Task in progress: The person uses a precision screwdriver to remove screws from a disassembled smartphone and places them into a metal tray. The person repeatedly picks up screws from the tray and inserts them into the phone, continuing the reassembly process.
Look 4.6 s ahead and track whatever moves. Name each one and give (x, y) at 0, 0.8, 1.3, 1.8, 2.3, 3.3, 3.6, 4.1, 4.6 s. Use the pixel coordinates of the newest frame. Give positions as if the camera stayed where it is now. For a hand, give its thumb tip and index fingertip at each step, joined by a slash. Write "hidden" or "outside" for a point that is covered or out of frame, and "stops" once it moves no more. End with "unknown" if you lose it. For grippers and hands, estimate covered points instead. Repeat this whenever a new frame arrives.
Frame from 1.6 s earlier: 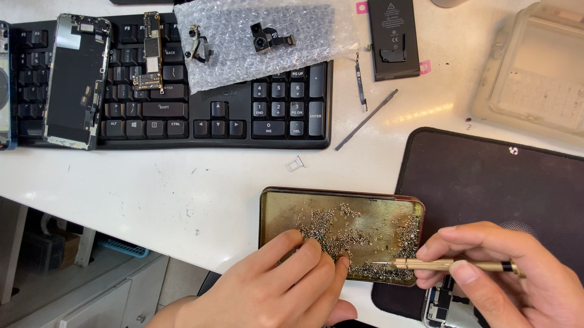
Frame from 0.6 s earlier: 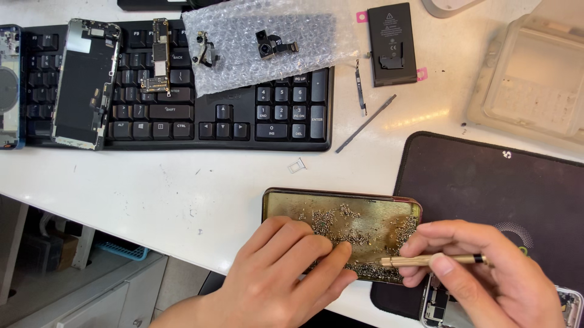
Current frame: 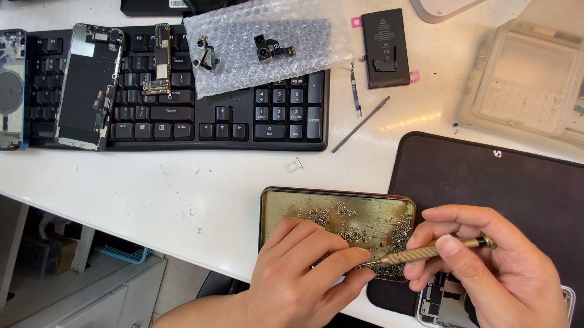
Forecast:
gold precision screwdriver: (427, 252) (432, 251) (434, 255) (437, 265) (437, 266) outside outside outside outside
open white smartphone housing: (484, 305) (484, 305) (484, 305) (484, 305) (484, 305) (536, 327) outside outside outside
left hand: (368, 276)/(363, 256) (350, 261)/(351, 239) (363, 270)/(360, 258) (362, 268)/(361, 258) (362, 269)/(358, 261) outside/(506, 310) outside/(566, 294) outside/(581, 310) outside/(580, 306)
right hand: (447, 239)/(429, 214) (456, 235)/(439, 213) (454, 240)/(437, 216) (461, 258)/(449, 231) (460, 257)/(448, 230) outside outside outside outside

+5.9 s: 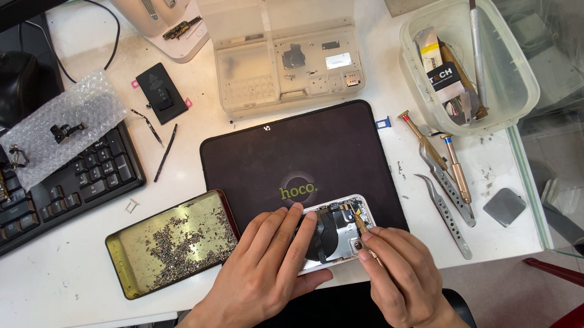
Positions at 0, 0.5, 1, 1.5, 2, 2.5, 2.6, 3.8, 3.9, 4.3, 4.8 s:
gold precision screwdriver: (369, 241) (368, 241) (368, 247) (367, 246) (366, 240) (363, 236) (362, 236) (374, 260) (402, 277) (447, 219) (412, 229)
open white smartphone housing: (322, 236) (323, 236) (323, 236) (323, 235) (323, 234) (323, 235) (324, 235) (327, 232) (325, 234) (320, 250) (323, 254)
left hand: (329, 274)/(308, 214) (331, 276)/(308, 216) (330, 277)/(309, 217) (329, 278)/(310, 217) (329, 278)/(310, 217) (327, 279)/(312, 218) (327, 278)/(312, 218) (326, 272)/(306, 215) (323, 275)/(308, 215) (314, 286)/(318, 248) (302, 280)/(317, 256)
right hand: (365, 251)/(364, 248) (358, 253)/(359, 243) (355, 251)/(355, 242) (358, 254)/(356, 242) (360, 254)/(359, 241) (361, 253)/(359, 238) (358, 251)/(357, 237) (372, 297)/(372, 271) (404, 308)/(404, 278) (430, 221)/(411, 194) (378, 233)/(361, 226)

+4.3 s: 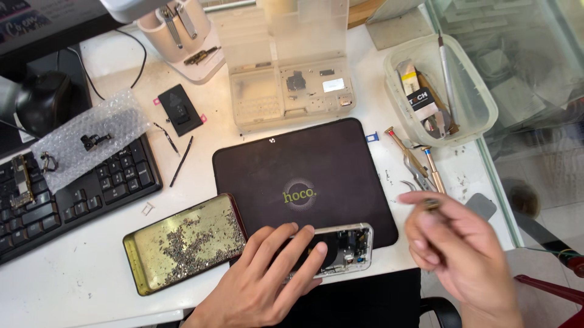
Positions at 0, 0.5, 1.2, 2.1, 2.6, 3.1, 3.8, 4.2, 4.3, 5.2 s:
gold precision screwdriver: (431, 217) (402, 228) (389, 230) (383, 223) (383, 220) (391, 244) (384, 233) (382, 235) (382, 236) (432, 242)
open white smartphone housing: (319, 252) (323, 253) (321, 250) (322, 253) (321, 252) (326, 271) (323, 270) (321, 272) (321, 273) (319, 244)
left hand: (315, 282)/(320, 244) (304, 278)/(318, 252) (318, 281)/(316, 244) (320, 285)/(312, 238) (319, 285)/(309, 236) (323, 302)/(325, 242) (328, 303)/(328, 239) (325, 304)/(328, 239) (324, 303)/(329, 240) (327, 276)/(307, 205)
right hand: (417, 219)/(400, 196) (372, 233)/(357, 227) (367, 230)/(351, 221) (365, 230)/(346, 229) (364, 227)/(344, 220) (368, 248)/(356, 243) (362, 239)/(350, 241) (361, 239)/(348, 243) (360, 240)/(347, 244) (455, 249)/(429, 235)

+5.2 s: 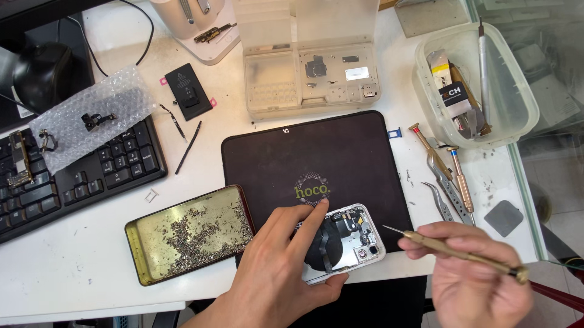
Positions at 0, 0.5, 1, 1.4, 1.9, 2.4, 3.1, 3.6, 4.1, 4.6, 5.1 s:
gold precision screwdriver: (454, 252) (367, 247) (363, 249) (363, 250) (365, 254) (366, 254) (366, 255) (363, 255) (357, 245) (360, 257) (363, 260)
left hand: (336, 278)/(320, 203) (332, 272)/(320, 212) (340, 271)/(326, 218) (340, 271)/(327, 218) (338, 274)/(332, 219) (337, 274)/(333, 220) (337, 276)/(332, 222) (334, 274)/(333, 220) (331, 273)/(332, 220) (330, 272)/(329, 222) (325, 269)/(331, 221)
right hand: (480, 262)/(449, 244) (372, 265)/(379, 257) (367, 267)/(366, 255) (364, 267)/(363, 254) (356, 270)/(352, 260) (359, 269)/(359, 258) (360, 269)/(357, 260) (353, 270)/(352, 263) (355, 266)/(352, 253) (347, 267)/(345, 254) (351, 264)/(352, 252)

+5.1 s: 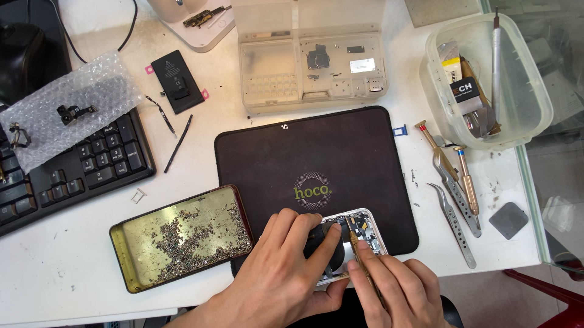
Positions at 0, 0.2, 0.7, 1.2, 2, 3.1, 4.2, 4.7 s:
gold precision screwdriver: (365, 267) (364, 266) (368, 270) (358, 259) (357, 268) (355, 267) (478, 271) (420, 263)
open white smartphone housing: (332, 250) (331, 249) (330, 248) (330, 249) (330, 250) (331, 250) (335, 264) (334, 265)
left hand: (327, 279)/(333, 228) (328, 282)/(332, 227) (334, 286)/(331, 231) (332, 284)/(326, 232) (327, 285)/(325, 233) (329, 284)/(327, 233) (331, 291)/(347, 239) (332, 298)/(351, 248)
right hand: (352, 270)/(355, 260) (354, 271)/(355, 260) (364, 288)/(363, 271) (366, 275)/(362, 265) (346, 281)/(343, 266) (348, 279)/(346, 263) (497, 258)/(491, 221) (392, 262)/(384, 253)

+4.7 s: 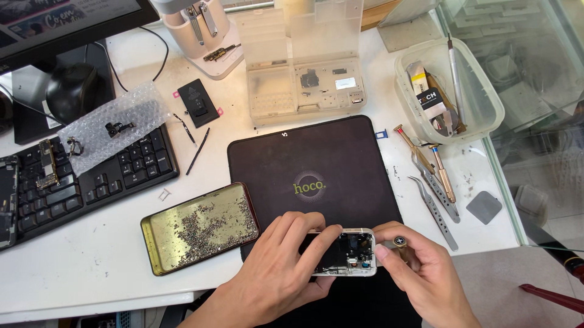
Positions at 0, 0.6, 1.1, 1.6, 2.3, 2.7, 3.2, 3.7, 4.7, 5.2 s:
gold precision screwdriver: (404, 251) (398, 250) (399, 250) (399, 249) (402, 251) (401, 251) (407, 244) (462, 270) (346, 260) (350, 263)
open white smartphone housing: (327, 252) (323, 254) (323, 253) (323, 252) (323, 252) (323, 252) (321, 245) (320, 239) (314, 242) (312, 245)
left hand: (325, 279)/(337, 228) (319, 274)/(336, 227) (319, 274)/(334, 226) (320, 278)/(334, 226) (319, 282)/(322, 223) (319, 282)/(319, 227) (326, 279)/(315, 216) (329, 270)/(296, 193) (328, 267)/(309, 200) (330, 279)/(306, 198)
right hand: (380, 251)/(373, 245) (375, 252)/(370, 243) (375, 252)/(371, 243) (375, 250)/(370, 241) (375, 249)/(368, 239) (375, 249)/(369, 239) (387, 241)/(379, 232) (502, 250)/(465, 257) (342, 262)/(345, 260) (350, 263)/(347, 262)

